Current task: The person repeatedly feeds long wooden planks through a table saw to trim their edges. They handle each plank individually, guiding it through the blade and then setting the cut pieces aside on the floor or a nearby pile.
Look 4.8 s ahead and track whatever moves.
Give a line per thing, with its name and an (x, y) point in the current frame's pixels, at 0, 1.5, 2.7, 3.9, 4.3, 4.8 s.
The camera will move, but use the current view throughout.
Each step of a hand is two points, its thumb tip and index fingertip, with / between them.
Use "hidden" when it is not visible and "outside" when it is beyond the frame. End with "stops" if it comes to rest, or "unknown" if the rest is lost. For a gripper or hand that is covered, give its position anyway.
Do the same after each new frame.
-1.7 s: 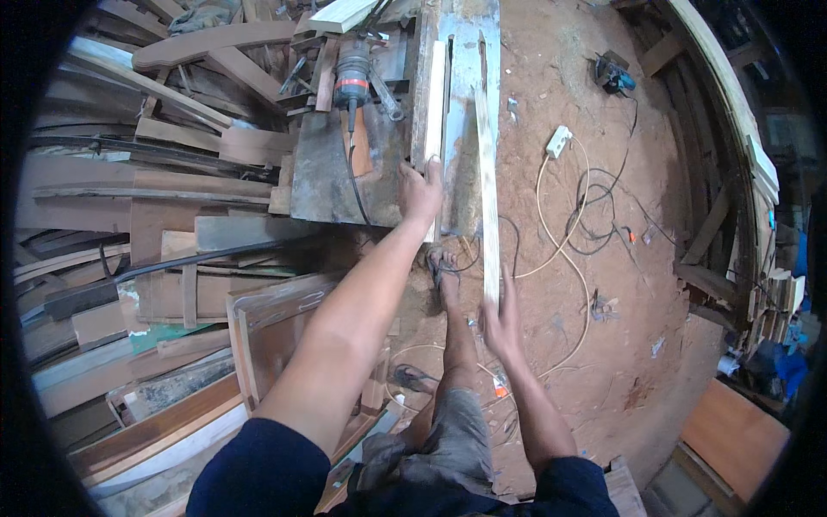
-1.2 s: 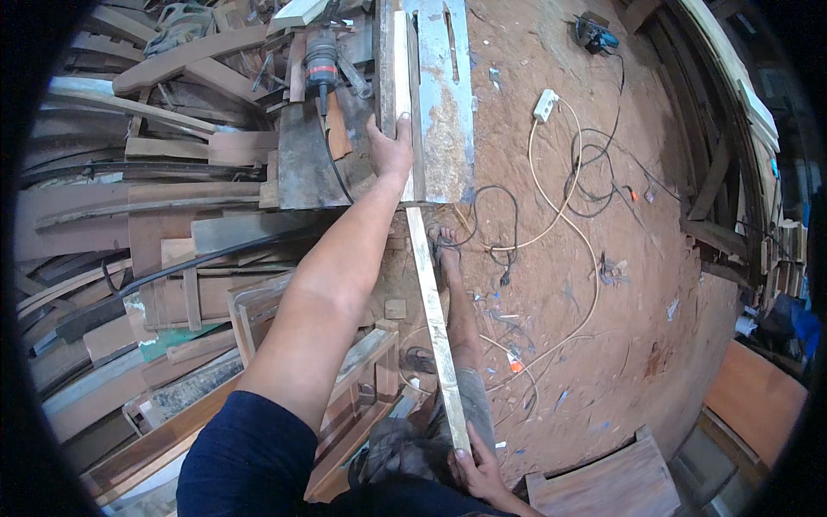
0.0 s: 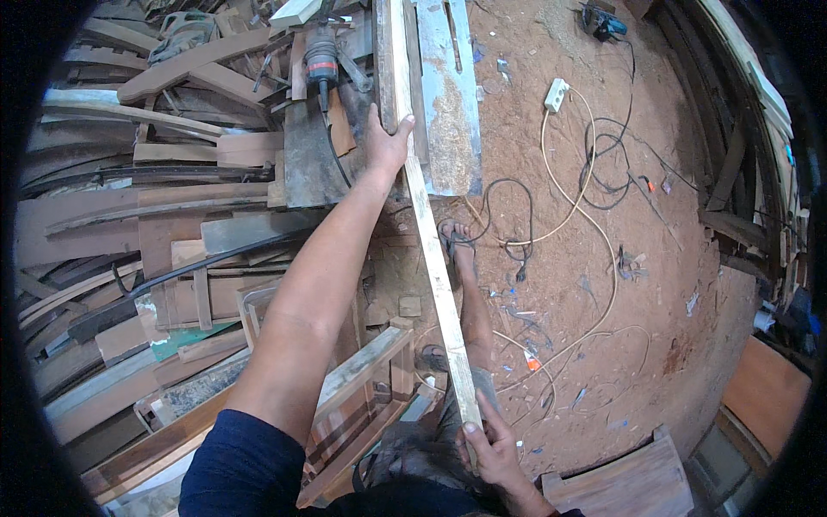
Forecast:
long narrow wooden stick: (441, 291) (433, 240) (441, 194) (426, 164) (426, 155) (417, 100)
pale wooden plank: (399, 71) (391, 52) (413, 29) outside outside outside
left hand: (414, 117)/(369, 106) (408, 77)/(378, 98) (384, 77)/(394, 102) (385, 77)/(390, 101) (388, 79)/(393, 102) (388, 80)/(396, 104)
right hand: (467, 428)/(476, 393) (461, 380)/(469, 344) (460, 326)/(473, 294) (433, 282)/(449, 246) (431, 269)/(447, 233) (414, 162)/(432, 137)

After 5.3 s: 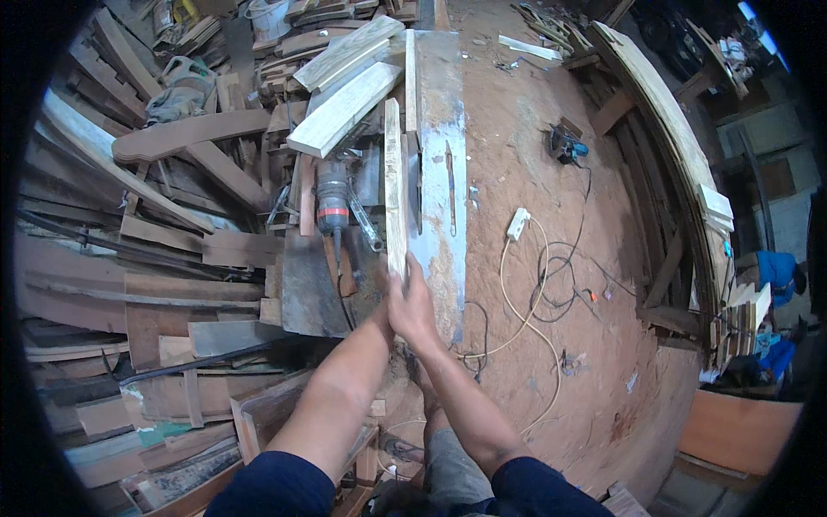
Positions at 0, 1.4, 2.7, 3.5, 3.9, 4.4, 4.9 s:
long narrow wooden stick: (394, 194) (363, 189) stops
pale wooden plank: (411, 84) (411, 84) (536, 271) (675, 283) (720, 205) stops
thin pale wood offcut: hidden outside (624, 55) stops
pale wooden plank with one dark face: (346, 107) (346, 107) (342, 103) (311, 102) (304, 174) (482, 407) (479, 463)
left hand: (394, 244)/(394, 257) (402, 260)/(400, 269) (332, 140)/(307, 121) (254, 135)/(259, 147) (245, 260)/(263, 253) outside/(416, 488) outside
right hand: (395, 275)/(413, 256) outside (554, 295)/(549, 301) (692, 302)/(687, 296) (656, 251)/(649, 253) (518, 419)/(469, 401) outside/(534, 477)

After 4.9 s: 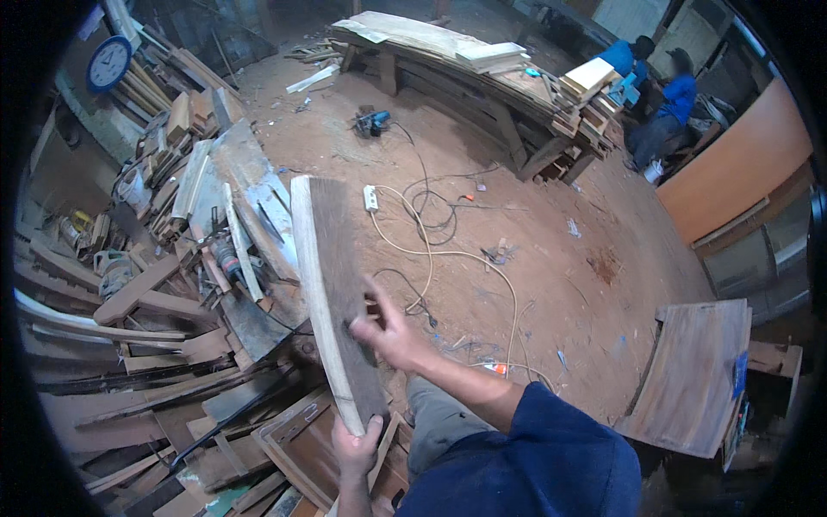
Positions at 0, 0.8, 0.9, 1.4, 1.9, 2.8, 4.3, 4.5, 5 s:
long narrow wooden stick: (240, 246) (240, 246) (240, 246) (240, 246) (240, 246) (240, 246) (241, 243) (270, 249) (407, 331)
pale wooden plank with one dark face: (333, 304) (367, 319) (362, 319) (334, 302) (319, 285) (306, 273) (285, 268) (288, 262) (288, 276)
left hand: (379, 420)/(361, 403) (412, 381)/(366, 367) (404, 373)/(364, 362) (356, 330)/(344, 326) (341, 318)/(331, 317) (331, 306)/(322, 311) (307, 282)/(282, 268) (310, 278)/(286, 264) (302, 277)/(278, 262)
right hand: (352, 324)/(364, 284) (357, 313)/(358, 301) (348, 313)/(350, 298) (313, 296)/(317, 283) (303, 274)/(305, 270) (294, 262)/(298, 259) (245, 284)/(256, 267) (299, 284)/(300, 275) (467, 381)/(460, 368)

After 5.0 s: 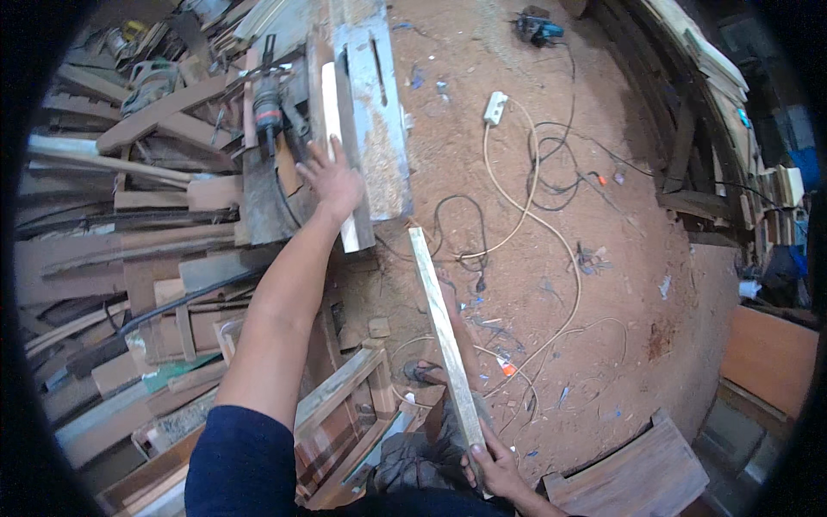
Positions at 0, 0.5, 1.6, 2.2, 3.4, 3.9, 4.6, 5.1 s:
long narrow wooden stick: (447, 349) (408, 352) (401, 330) (395, 311) (386, 275) (389, 262) (380, 247) (381, 239)
pale wooden plank with one dark face: (340, 155) (339, 150) (335, 133) (332, 123) (329, 103) (332, 96) (331, 87) (331, 77)
left hand: (351, 173)/(328, 139) (347, 164)/(327, 131) (346, 144)/(325, 112) (342, 133)/(323, 102) (338, 105)/(320, 80) (340, 97)/(322, 75) (341, 132)/(322, 112) (341, 120)/(323, 102)
right hand: (472, 449)/(476, 419) (446, 449)/(445, 421) (435, 432)/(434, 402) (431, 418)/(429, 390) (427, 393)/(424, 365) (427, 379)/(425, 350) (421, 361)/(419, 336) (422, 349)/(422, 323)

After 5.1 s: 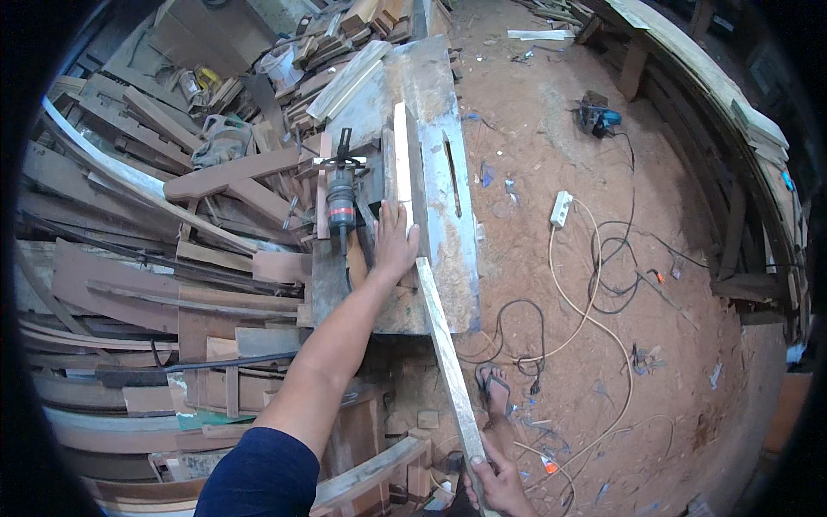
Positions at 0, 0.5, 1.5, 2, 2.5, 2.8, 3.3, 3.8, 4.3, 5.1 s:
long narrow wooden stick: (450, 364) (450, 351) (450, 316) (449, 304) (449, 292) (451, 286) (449, 261) (465, 215) (463, 210) (462, 225)
pale wooden plank with one dark face: (407, 181) (406, 172) (402, 155) (399, 149) (401, 144) (400, 139) (398, 129) (401, 119) (400, 103) (429, 227)
left hand: (415, 228)/(398, 205) (415, 217)/(399, 196) (419, 193)/(404, 174) (420, 184)/(404, 166) (417, 176)/(403, 159) (417, 171)/(401, 154) (415, 157)/(402, 140) (413, 137)/(399, 121) (408, 119)/(397, 107) (374, 327)/(379, 284)
right hand: (472, 461)/(475, 437) (476, 452)/(481, 423) (504, 416)/(511, 391) (507, 401)/(515, 378) (507, 387)/(516, 365) (508, 378)/(519, 356) (503, 365)/(514, 346) (469, 295)/(487, 286) (460, 291)/(484, 271) (478, 264)/(459, 265)

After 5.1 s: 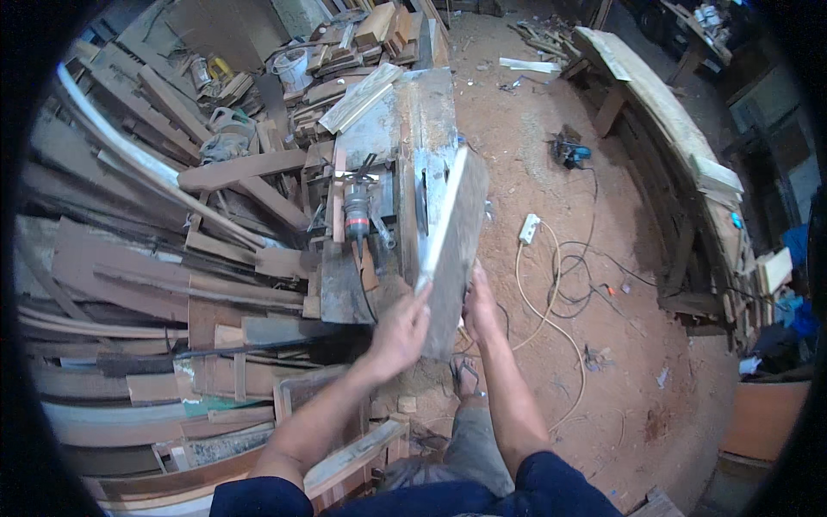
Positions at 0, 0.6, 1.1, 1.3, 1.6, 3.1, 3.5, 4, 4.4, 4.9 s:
pale wooden plank with one dark face: (451, 248) (399, 483) (431, 513) (480, 507) (536, 370) (428, 458) (435, 407) (452, 376) (438, 348) (430, 312)
left hand: (423, 311)/(425, 284) outside (295, 425)/(277, 381) (328, 409)/(342, 400) (409, 401)/(440, 385) outside/(409, 480) (424, 492)/(418, 441) (453, 449)/(444, 420) (442, 395)/(439, 389) (433, 356)/(432, 347)
right hand: (479, 274)/(460, 273) (425, 448)/(400, 443) outside/(416, 506) (511, 514)/(465, 505) (517, 503)/(556, 435) outside/(442, 449) (429, 469)/(449, 410) (456, 378)/(455, 365) (438, 341)/(437, 339) (426, 304)/(432, 297)

